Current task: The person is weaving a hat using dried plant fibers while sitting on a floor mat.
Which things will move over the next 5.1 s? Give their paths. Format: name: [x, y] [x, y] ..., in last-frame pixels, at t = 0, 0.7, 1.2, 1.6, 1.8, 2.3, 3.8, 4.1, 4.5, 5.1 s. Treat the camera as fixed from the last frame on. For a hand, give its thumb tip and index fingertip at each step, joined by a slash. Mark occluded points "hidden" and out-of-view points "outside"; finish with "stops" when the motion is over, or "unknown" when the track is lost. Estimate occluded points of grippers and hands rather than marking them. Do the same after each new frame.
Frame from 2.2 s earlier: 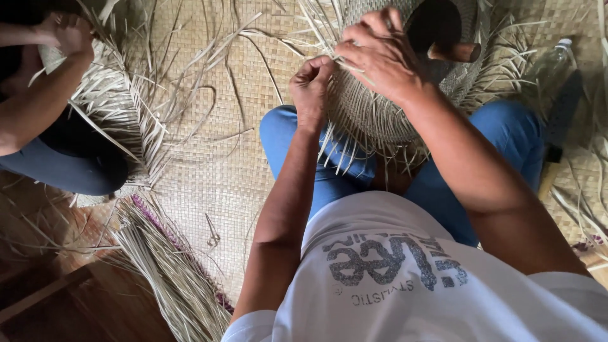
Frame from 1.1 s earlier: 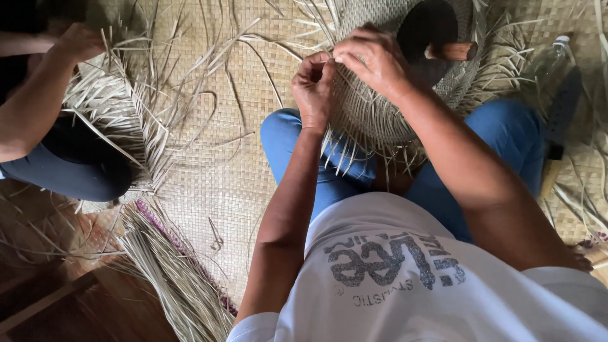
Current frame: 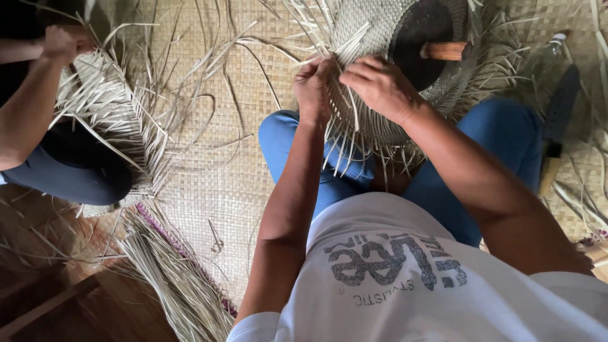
left hand: [329, 61]/[327, 60] [328, 61]/[329, 57] [331, 72]/[328, 67] [328, 67]/[329, 64] [327, 64]/[328, 61] [329, 62]/[328, 57] [331, 56]/[333, 53] [329, 56]/[326, 54] [333, 52]/[328, 51] [317, 53]/[326, 56]
right hand: [352, 69]/[349, 74] [329, 78]/[339, 68] [342, 57]/[342, 57] [357, 25]/[361, 31] [358, 22]/[359, 30] [334, 62]/[334, 60] [336, 47]/[339, 48] [345, 64]/[339, 63] [342, 44]/[336, 41] [344, 71]/[339, 71]

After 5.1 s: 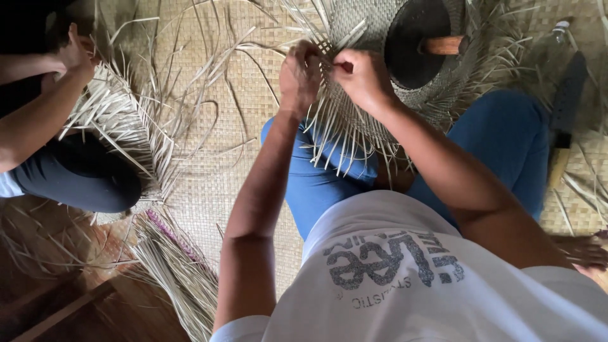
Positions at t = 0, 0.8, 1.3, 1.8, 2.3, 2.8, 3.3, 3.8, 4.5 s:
left hand: [311, 53]/[321, 56] [324, 57]/[325, 57] [323, 56]/[324, 51] [325, 53]/[325, 47] [327, 52]/[330, 49] [331, 49]/[330, 46] [333, 51]/[327, 45] [323, 50]/[329, 47] [325, 56]/[325, 53]
right hand: [339, 69]/[333, 70] [337, 45]/[337, 36] [337, 59]/[330, 58] [328, 38]/[327, 39] [315, 18]/[321, 25] [332, 37]/[335, 38] [332, 43]/[329, 38] [336, 70]/[338, 67] [347, 37]/[348, 42]

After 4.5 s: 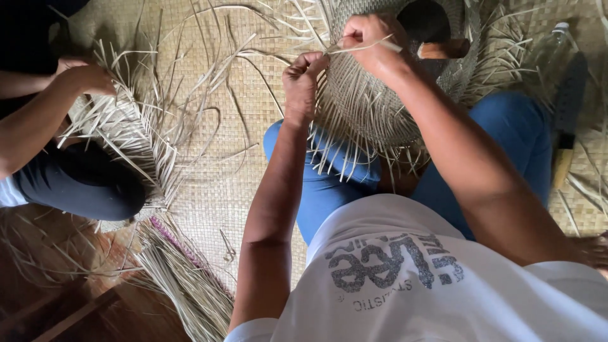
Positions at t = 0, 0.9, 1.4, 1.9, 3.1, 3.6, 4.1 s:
woven straw hat: [399, 68] [398, 70] [398, 71] [395, 73] [381, 81] [379, 87] [393, 73]
dark round weight with wooden handle: [425, 38] [425, 38] [425, 38] [425, 38] [425, 38] [416, 46] [409, 51]
left hand: [326, 60]/[326, 56] [325, 60]/[325, 58] [327, 57]/[328, 56] [327, 54]/[326, 49] [329, 56]/[329, 61] [341, 59]/[342, 62] [336, 74]/[337, 84]
right hand: [347, 42]/[348, 46] [344, 72]/[330, 69] [333, 39]/[329, 43] [334, 56]/[334, 57] unknown

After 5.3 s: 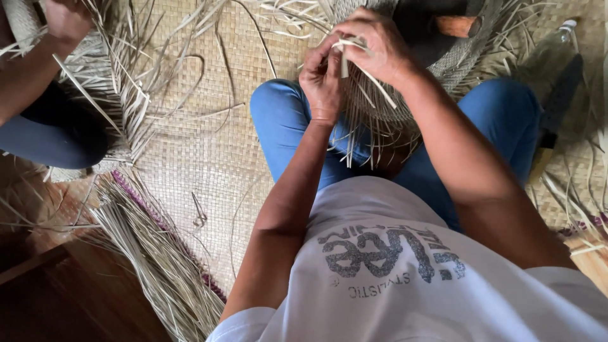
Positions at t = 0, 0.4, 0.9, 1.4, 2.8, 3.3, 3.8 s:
woven straw hat: [409, 52] [404, 57] [405, 57] [399, 57] [396, 63] [398, 64] [407, 55]
left hand: [338, 51]/[337, 40] [333, 36]/[321, 39] [316, 61]/[310, 54] [316, 49]/[310, 41] [324, 56]/[326, 51] [326, 55]/[325, 50] [329, 52]/[327, 47]
right hand: [346, 44]/[338, 30] [324, 62]/[319, 62] [332, 58]/[335, 60] [329, 59]/[326, 56] [357, 30]/[365, 32] [331, 47]/[332, 47] [320, 22]/[319, 20]

